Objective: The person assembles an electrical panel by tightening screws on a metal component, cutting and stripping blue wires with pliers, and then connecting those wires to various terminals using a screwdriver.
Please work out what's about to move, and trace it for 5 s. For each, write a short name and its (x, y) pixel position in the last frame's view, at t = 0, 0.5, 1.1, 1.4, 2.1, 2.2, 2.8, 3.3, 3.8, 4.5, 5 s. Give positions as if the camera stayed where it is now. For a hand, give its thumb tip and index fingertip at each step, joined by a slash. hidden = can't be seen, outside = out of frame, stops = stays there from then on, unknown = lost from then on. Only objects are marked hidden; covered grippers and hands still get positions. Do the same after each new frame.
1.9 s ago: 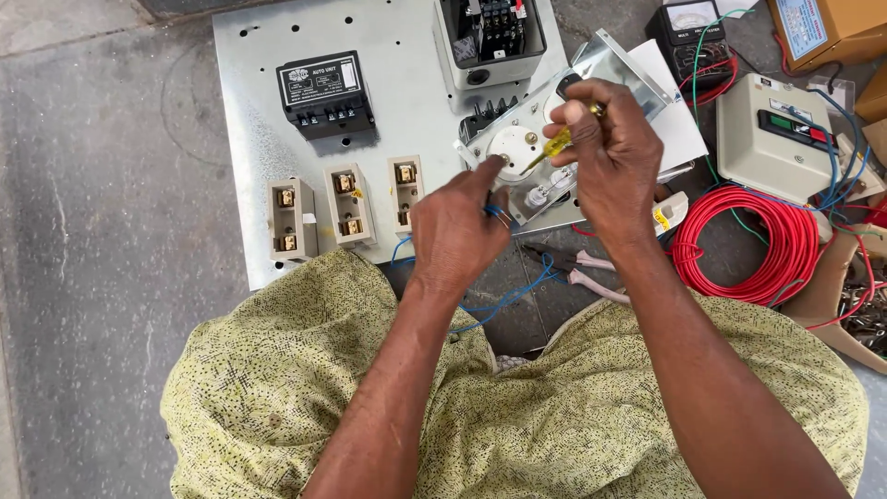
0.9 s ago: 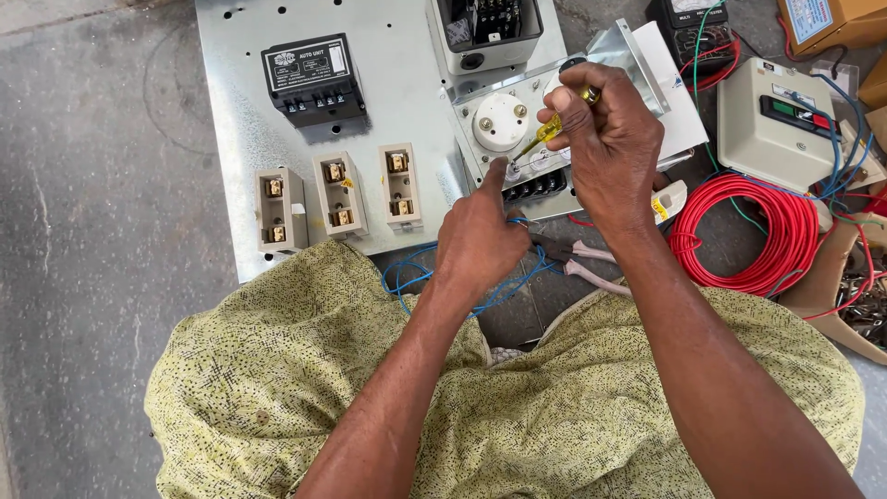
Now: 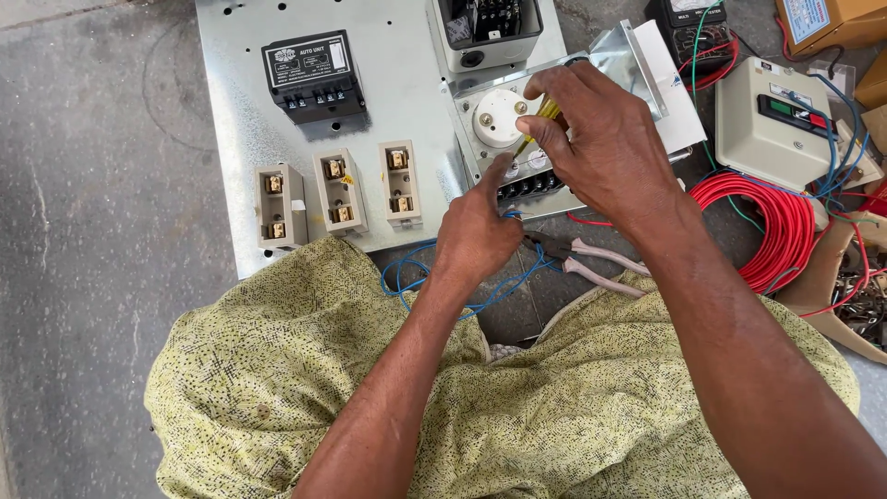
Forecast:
yellow screwdriver: (543, 116) (553, 127) (549, 130) (551, 128) (549, 130) (549, 130) (551, 132) (539, 137) (544, 137) (542, 143) (592, 168)
left hand: (509, 228)/(500, 153) (511, 228)/(500, 152) (509, 227)/(501, 153) (509, 227)/(500, 153) (509, 227)/(501, 154) (509, 227)/(501, 154) (508, 227)/(502, 156) (507, 224)/(502, 154) (509, 223)/(501, 154) (507, 224)/(500, 152) (497, 227)/(496, 184)
right hand: (521, 124)/(531, 88) (536, 141)/(551, 109) (542, 145)/(549, 108) (542, 143)/(551, 104) (543, 147)/(544, 106) (540, 147)/(544, 108) (540, 138)/(549, 113) (528, 141)/(542, 102) (539, 141)/(535, 92) (550, 146)/(528, 112) (563, 123)/(559, 121)

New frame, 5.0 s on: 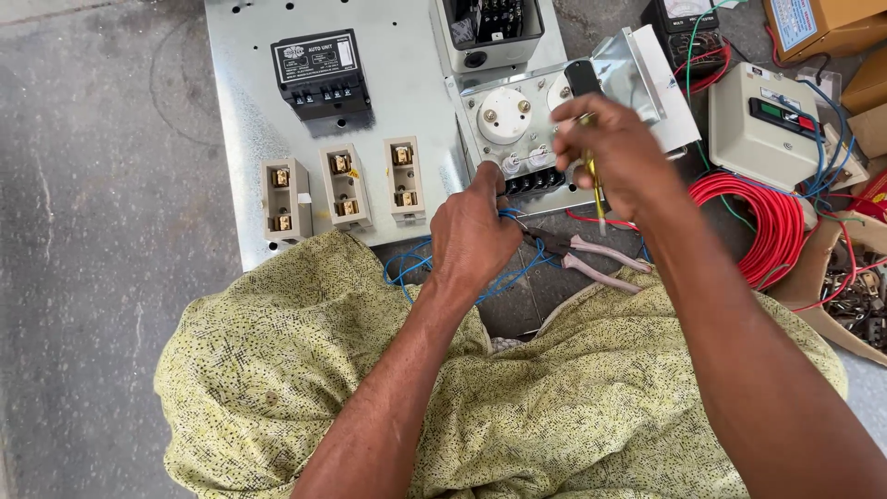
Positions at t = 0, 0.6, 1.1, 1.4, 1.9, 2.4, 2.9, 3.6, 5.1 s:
yellow screwdriver: (590, 166) (555, 153) (528, 142) (526, 142) (530, 144) (534, 145) (557, 152) (569, 196) (551, 161)
left hand: (497, 222)/(497, 180) (492, 209)/(483, 152) (493, 210)/(481, 149) (493, 213)/(479, 148) (497, 205)/(488, 168) (488, 166)/(482, 170) (489, 171)/(490, 169) (489, 164)/(494, 161) (503, 160)/(495, 153)
right hand: (563, 121)/(559, 120) (513, 157)/(526, 152) (519, 154)/(527, 153) (517, 155)/(528, 152) (518, 158)/(534, 153) (517, 160)/(530, 156) (538, 162)/(525, 142) (532, 195)/(535, 194) (531, 160)/(531, 144)

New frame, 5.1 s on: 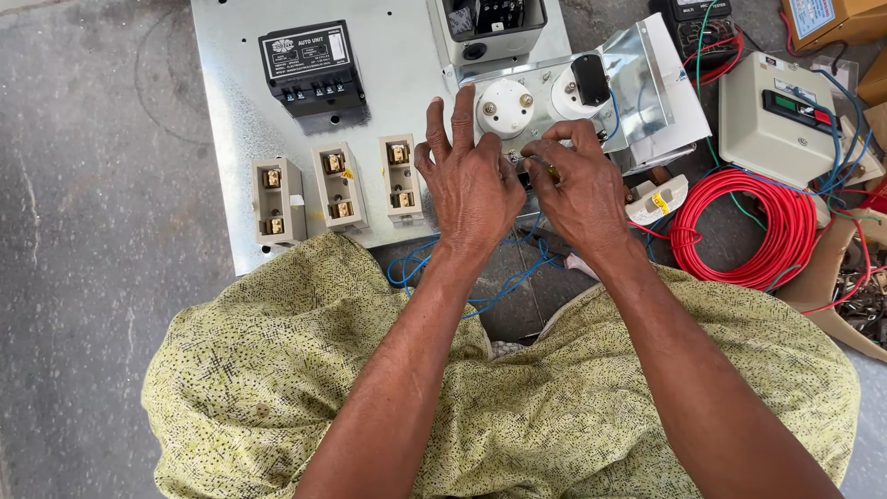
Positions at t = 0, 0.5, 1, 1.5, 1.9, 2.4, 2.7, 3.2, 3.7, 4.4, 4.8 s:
yellow screwdriver: (550, 168) (550, 169) (550, 168) (550, 168) (559, 165) (586, 156) (577, 144) (564, 116) (552, 113) (545, 118) (544, 117)
right hand: (529, 167)/(529, 150) (528, 166)/(526, 151) (529, 164)/(527, 153) (525, 165)/(525, 154) (555, 164)/(537, 133) (617, 90)/(618, 78) (604, 130)/(619, 91) (559, 115)/(588, 61) (551, 119)/(560, 61) (538, 125)/(543, 70) (517, 128)/(543, 75)

